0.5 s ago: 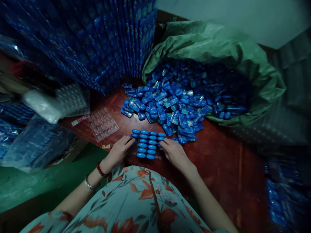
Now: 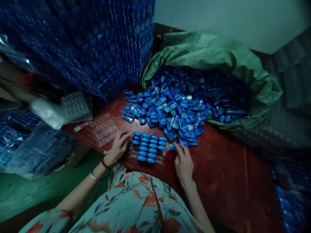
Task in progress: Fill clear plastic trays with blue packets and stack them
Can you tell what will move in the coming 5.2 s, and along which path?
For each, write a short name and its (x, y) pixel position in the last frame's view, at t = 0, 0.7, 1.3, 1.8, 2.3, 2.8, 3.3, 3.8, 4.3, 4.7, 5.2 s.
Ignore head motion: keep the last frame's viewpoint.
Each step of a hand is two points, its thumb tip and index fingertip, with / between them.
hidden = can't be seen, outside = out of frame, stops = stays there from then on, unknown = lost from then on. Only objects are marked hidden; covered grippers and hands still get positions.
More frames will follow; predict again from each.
blue packet: (128, 117) (127, 122) (130, 150) (131, 142) stops
blue packet: (173, 147) (174, 159) (157, 154) (156, 153) (157, 148) stops
blue packet: hidden hidden (122, 117) (122, 117) (122, 117) (122, 117) (126, 116) (107, 145) (128, 151) (130, 146) (130, 145)
blue packet: hidden hidden hidden hidden hidden hidden (168, 140) (176, 159) (165, 161) (157, 160) (156, 152)
left hand: (127, 137)/(133, 131) (126, 123)/(125, 119) (126, 153)/(132, 148) (126, 152)/(133, 148) (127, 152)/(133, 149) (127, 147)/(133, 143) (130, 119)/(124, 112) (111, 143)/(109, 139) (122, 154)/(128, 149) (126, 155)/(133, 154) (123, 138)/(127, 134)
right hand: (178, 153)/(172, 142) (175, 162)/(173, 156) (164, 155)/(157, 153) (162, 157)/(157, 153) (159, 154)/(154, 154) (172, 144)/(170, 138) (166, 141)/(169, 134) (170, 160)/(173, 153) (165, 163)/(164, 159) (161, 164)/(155, 158) (158, 154)/(158, 148)

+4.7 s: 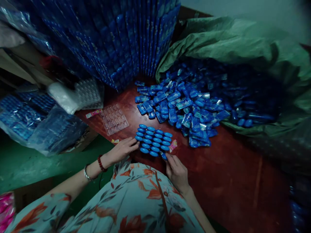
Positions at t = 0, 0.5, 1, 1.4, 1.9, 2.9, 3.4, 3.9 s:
clear plastic tray: (152, 142) (152, 139) (152, 139) (152, 139) (152, 139) (153, 141) (153, 140) (156, 134)
blue packet: (164, 156) (165, 148) (165, 147) (165, 147) (165, 147) hidden hidden hidden
blue packet: (141, 109) (141, 109) (136, 110) (131, 111) (134, 149) hidden hidden hidden
blue packet: hidden hidden (180, 120) (176, 134) (176, 142) hidden hidden hidden
left hand: (134, 147)/(141, 146) (133, 130)/(138, 126) (149, 114)/(150, 105) (131, 115)/(132, 109) (129, 152)/(135, 147) (139, 152)/(139, 152) (140, 150)/(143, 142) (157, 133)/(151, 119)
right hand: (169, 160)/(163, 154) (166, 150)/(167, 144) (178, 120)/(175, 124) (177, 136)/(180, 138) (173, 142)/(177, 142) unknown

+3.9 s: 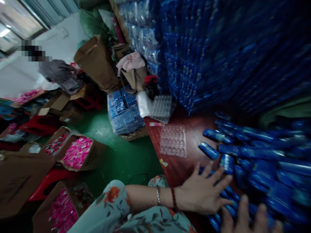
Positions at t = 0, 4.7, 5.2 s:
clear plastic tray: (173, 140) (178, 146) outside
left hand: (234, 205)/(230, 175) (176, 163)/(181, 152) (235, 223)/(248, 215)

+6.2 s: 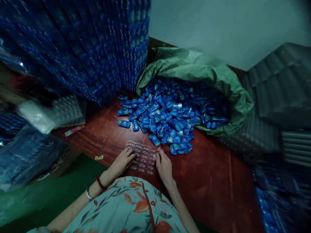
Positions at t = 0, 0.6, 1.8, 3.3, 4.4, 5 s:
blue packet: (136, 126) (136, 124) (137, 144) hidden (139, 139) (139, 139)
blue packet: (155, 140) (155, 136) (158, 150) hidden (145, 140) (145, 140)
blue packet: hidden hidden hidden hidden (137, 122) (124, 130)
blue packet: hidden hidden hidden (162, 143) (155, 160) (148, 147)
left hand: (135, 160)/(137, 157) (138, 130)/(140, 121) (131, 146)/(136, 142) (138, 148)/(141, 147) (141, 126)/(137, 119) (122, 132)/(119, 130)
right hand: (158, 152)/(155, 150) (156, 140)/(155, 135) (157, 151)/(162, 147) (148, 151)/(144, 146) (158, 161)/(157, 157) (149, 151)/(146, 145)

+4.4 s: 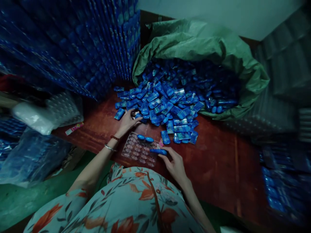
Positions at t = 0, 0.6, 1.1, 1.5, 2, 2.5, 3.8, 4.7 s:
clear plastic tray: (140, 150) (140, 150) (140, 146) (141, 146) (138, 143) stops
blue packet: (136, 115) (122, 124) (135, 138) (135, 137) stops
blue packet: (158, 151) (150, 140) (144, 140) (144, 140) (144, 136) stops
blue packet: hidden hidden (135, 116) (135, 116) (135, 115) (122, 139) (136, 136) (136, 136)
blue packet: (165, 137) (165, 137) (165, 137) (165, 137) (163, 137) (151, 145) (145, 137) (145, 137)
blue packet: hidden hidden hidden hidden hidden hidden (144, 110) (136, 141)
blue packet: hidden hidden hidden hidden hidden hidden (153, 117) (146, 142)
left hand: (141, 118)/(136, 111) (121, 127)/(118, 124) (133, 142)/(138, 140) (135, 143)/(142, 138) (139, 114)/(133, 112) (119, 141)/(119, 136) (145, 118)/(150, 110) (131, 145)/(138, 140)
right hand: (161, 153)/(160, 148) (151, 143)/(148, 137) (151, 142)/(147, 140) (147, 143)/(145, 138) (163, 139)/(167, 138) (157, 150)/(153, 143) (154, 121)/(156, 112) (150, 144)/(146, 137)

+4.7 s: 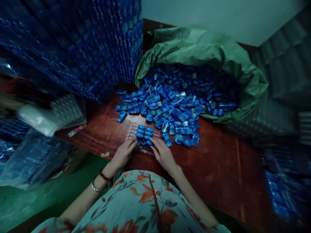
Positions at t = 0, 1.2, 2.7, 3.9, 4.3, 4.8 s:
clear plastic tray: (143, 139) (143, 139) (143, 141) (135, 137) stops
blue packet: (149, 143) (140, 138) stops
blue packet: (121, 116) (121, 116) (140, 151) hidden hidden hidden
blue packet: (167, 139) (168, 138) hidden (142, 147) (142, 144) (141, 143)
left hand: (133, 146)/(141, 142) (127, 128)/(125, 122) (135, 149)/(138, 149) (136, 143)/(140, 132) stops
right hand: (153, 146)/(149, 138) (164, 141)/(167, 132) (150, 150)/(146, 151) (147, 151)/(144, 145) (148, 147)/(142, 142) (140, 145)/(137, 142)

